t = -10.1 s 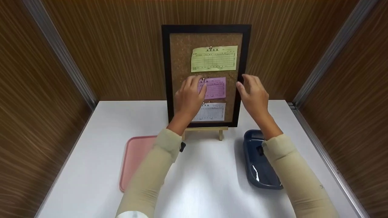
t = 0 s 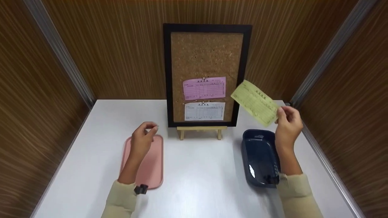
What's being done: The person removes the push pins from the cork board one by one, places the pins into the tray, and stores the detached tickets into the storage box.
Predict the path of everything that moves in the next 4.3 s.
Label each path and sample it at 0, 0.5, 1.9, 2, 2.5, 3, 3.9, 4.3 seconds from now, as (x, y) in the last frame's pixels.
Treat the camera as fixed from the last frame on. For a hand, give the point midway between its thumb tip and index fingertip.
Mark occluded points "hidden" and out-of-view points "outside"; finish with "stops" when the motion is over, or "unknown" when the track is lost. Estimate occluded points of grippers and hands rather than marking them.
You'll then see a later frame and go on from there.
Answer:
yellow-green paper ticket: hidden (273, 136) (262, 155) (258, 159) stops

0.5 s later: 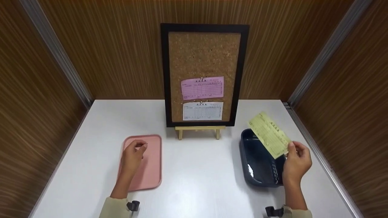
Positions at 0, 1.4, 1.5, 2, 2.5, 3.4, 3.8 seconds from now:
yellow-green paper ticket: (270, 135) (260, 154) (256, 158) stops
left hand: (150, 142) (148, 158) (148, 158) (151, 147) (170, 122) (199, 91) (203, 82)
right hand: (295, 140) (283, 155) (283, 155) (280, 144) (262, 124) (234, 90) (228, 82)

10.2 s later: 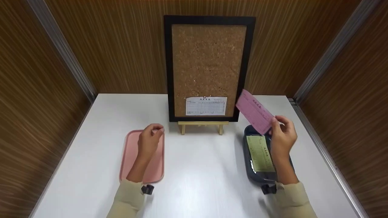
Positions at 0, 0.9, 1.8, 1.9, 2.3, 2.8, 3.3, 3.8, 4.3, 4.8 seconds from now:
pink paper ticket: hidden (284, 154) (279, 154) (279, 155) (276, 155) (269, 148) (275, 151) (267, 157) stops

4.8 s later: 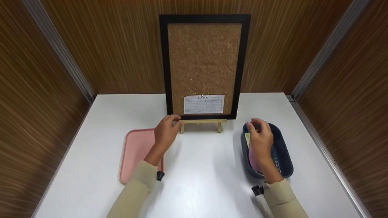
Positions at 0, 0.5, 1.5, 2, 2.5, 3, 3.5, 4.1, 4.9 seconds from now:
left hand: (185, 119) (198, 105) (203, 93) (203, 91) (205, 94) stops
right hand: (253, 120) (239, 107) (229, 98) (226, 95) (224, 95) (225, 96) (226, 97) (224, 100) (225, 102)

